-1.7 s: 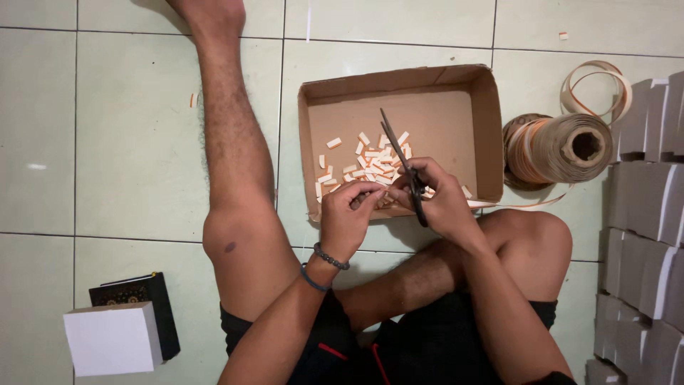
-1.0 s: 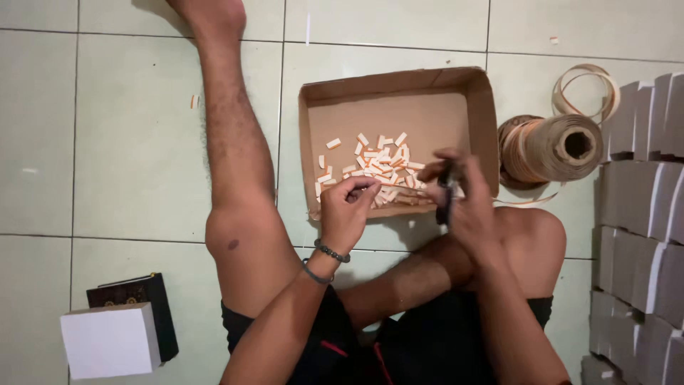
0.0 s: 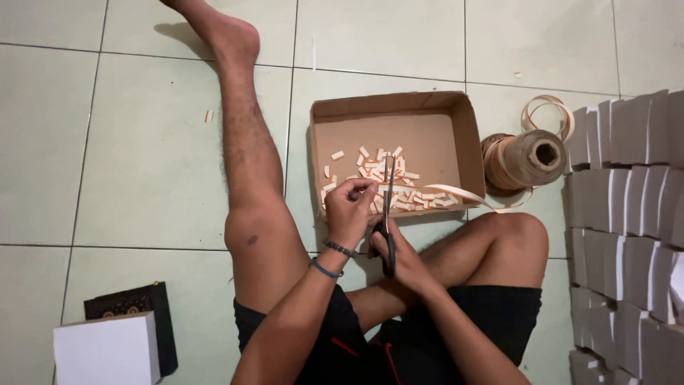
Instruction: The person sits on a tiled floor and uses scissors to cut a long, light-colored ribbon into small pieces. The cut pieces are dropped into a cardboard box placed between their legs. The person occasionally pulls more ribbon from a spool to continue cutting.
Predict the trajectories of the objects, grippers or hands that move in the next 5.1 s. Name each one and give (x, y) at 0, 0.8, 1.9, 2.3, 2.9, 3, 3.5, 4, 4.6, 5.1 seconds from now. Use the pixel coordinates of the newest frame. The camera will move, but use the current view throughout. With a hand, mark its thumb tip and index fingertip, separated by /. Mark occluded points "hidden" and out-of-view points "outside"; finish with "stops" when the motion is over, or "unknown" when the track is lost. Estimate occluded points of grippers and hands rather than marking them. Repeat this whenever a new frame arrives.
black-handled scissors: (386, 219) (384, 216) (436, 148) (419, 157) (417, 158) (413, 161) (398, 166) (406, 162) (403, 167) (403, 180)
long cream and orange ribbon: (451, 190) (454, 187) (421, 167) (485, 199) (481, 202) (479, 202) (468, 204) (470, 204) (473, 203) (481, 203)
left hand: (375, 187)/(376, 182) (377, 185)/(376, 180) (375, 191)/(373, 175) (374, 191)/(379, 181) (373, 191)/(376, 186) (373, 191)/(376, 186) (388, 193)/(387, 190) (382, 182)/(380, 180) (371, 180)/(373, 174) (379, 190)/(380, 187)
right hand: (373, 234)/(367, 228) (373, 230)/(368, 226) (440, 174)/(444, 149) (429, 182)/(432, 157) (421, 180)/(420, 159) (415, 185)/(417, 160) (391, 191)/(397, 167) (403, 187)/(408, 162) (406, 190)/(407, 168) (409, 198)/(403, 177)

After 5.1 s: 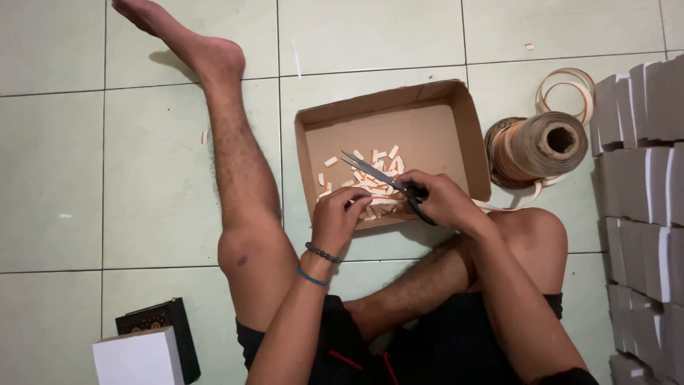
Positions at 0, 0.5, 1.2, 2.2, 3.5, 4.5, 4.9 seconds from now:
black-handled scissors: (394, 185) (388, 182) (393, 181) (396, 180) (394, 184) (394, 248) (387, 228)
long cream and orange ribbon: (481, 204) (472, 206) (478, 206) (476, 205) (475, 204) (441, 186) (449, 191)
left hand: (370, 198)/(371, 194) (378, 201)/(378, 198) (382, 202)/(381, 194) (383, 201)/(387, 199) (384, 207)/(387, 205) (364, 198)/(367, 196) (369, 201)/(372, 200)
right hand: (403, 203)/(394, 182) (388, 207)/(387, 181) (392, 209)/(389, 182) (388, 205)/(390, 179) (391, 212)/(388, 182) (384, 276)/(380, 267) (378, 248)/(374, 240)

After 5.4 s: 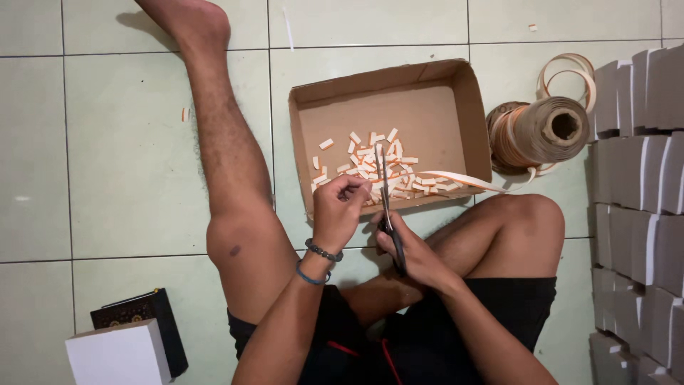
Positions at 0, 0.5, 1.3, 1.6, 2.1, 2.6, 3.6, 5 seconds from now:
black-handled scissors: (387, 212) (385, 210) (389, 208) (417, 192) (423, 143) (418, 143) (400, 169) (396, 168)
long cream and orange ribbon: (454, 176) (457, 177) (450, 173) (449, 172) (498, 189) (408, 165) (485, 188) (480, 201)
left hand: (367, 185)/(371, 184) (369, 186)/(373, 185) (374, 189)/(377, 188) (368, 179)/(371, 176) (365, 187)/(361, 177) (360, 184)/(361, 177) (369, 189)/(371, 182) (380, 193)/(382, 187)
right hand: (379, 233)/(373, 221) (378, 232)/(372, 221) (377, 231)/(375, 222) (396, 211)/(406, 193) (433, 172)/(435, 151) (418, 170)/(425, 146) (403, 193)/(403, 167) (392, 194)/(393, 171)

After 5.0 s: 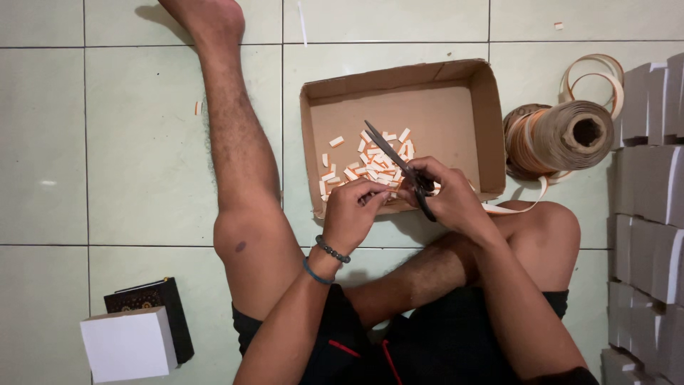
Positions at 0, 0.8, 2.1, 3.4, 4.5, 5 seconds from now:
black-handled scissors: (406, 170) (412, 257) (393, 221) (394, 216) (423, 172) (417, 173)
long cream and orange ribbon: (492, 209) (455, 186) (465, 183) (466, 179) (509, 189) (495, 188)
left hand: (388, 195)/(391, 189) (378, 186)/(379, 188) (378, 193)/(382, 187) (380, 192)/(382, 187) (365, 183)/(366, 165) (402, 186)/(402, 180)
right hand: (400, 197)/(402, 173) (419, 291)/(388, 273) (382, 239)/(377, 228) (381, 239)/(382, 229) (444, 199)/(443, 174) (427, 200)/(421, 166)

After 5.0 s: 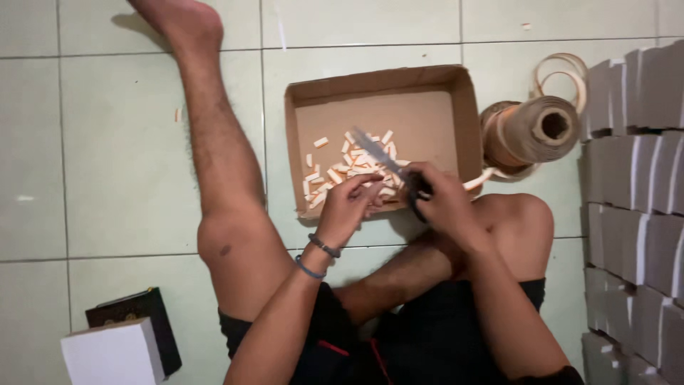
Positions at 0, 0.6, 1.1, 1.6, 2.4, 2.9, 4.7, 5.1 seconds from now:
black-handled scissors: (399, 171) (490, 171) (555, 312) (558, 317) (564, 327) stops
long cream and orange ribbon: (473, 183) (419, 187) (437, 209) (524, 317) (422, 303) (442, 299) (529, 327) (510, 309)
large brown ribbon spool: (530, 133) (530, 133) (530, 133) (530, 133) (530, 133) (530, 133) (530, 133) (544, 161)
left hand: (385, 185)/(385, 179) (373, 192)/(372, 170) (382, 229)/(380, 225) (443, 380)/(438, 379) outside (309, 261)/(284, 236) outside outside
right hand: (410, 198)/(403, 165) (476, 178)/(481, 141) (544, 329)/(558, 321) (555, 286)/(474, 256) outside/(672, 244) (596, 247)/(586, 243) (618, 207)/(604, 204) (670, 197)/(667, 191)

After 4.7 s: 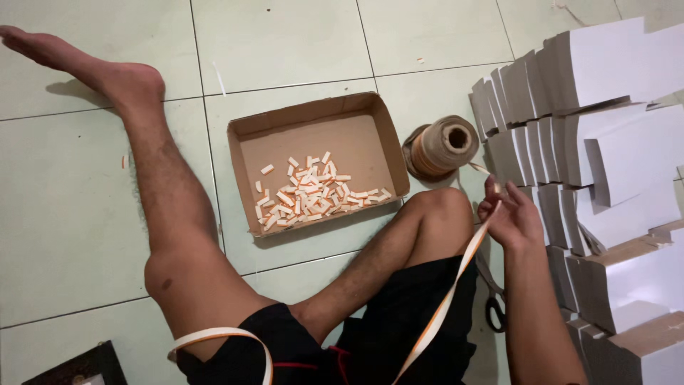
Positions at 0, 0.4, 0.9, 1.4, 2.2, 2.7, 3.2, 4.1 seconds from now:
long cream and orange ribbon: (454, 287) (435, 273) (417, 263) (391, 297) (425, 262) (486, 283) (462, 280) (443, 261)
large brown ribbon spool: (440, 149) (446, 158) (446, 159) (440, 166) (455, 110) stops
left hand: (83, 52)/(10, 39) (45, 47)/(6, 42) (56, 45)/(8, 41) (70, 43)/(9, 48) (76, 41)/(10, 38) (41, 50)/(22, 52) (55, 52)/(37, 62) (92, 65)/(11, 48)
right hand: (507, 184)/(498, 184) (533, 168)/(531, 164) (498, 157)/(490, 135) outside/(356, 367) (461, 138)/(470, 124) (481, 219)/(478, 211) (460, 253)/(460, 261) (575, 218)/(580, 228)

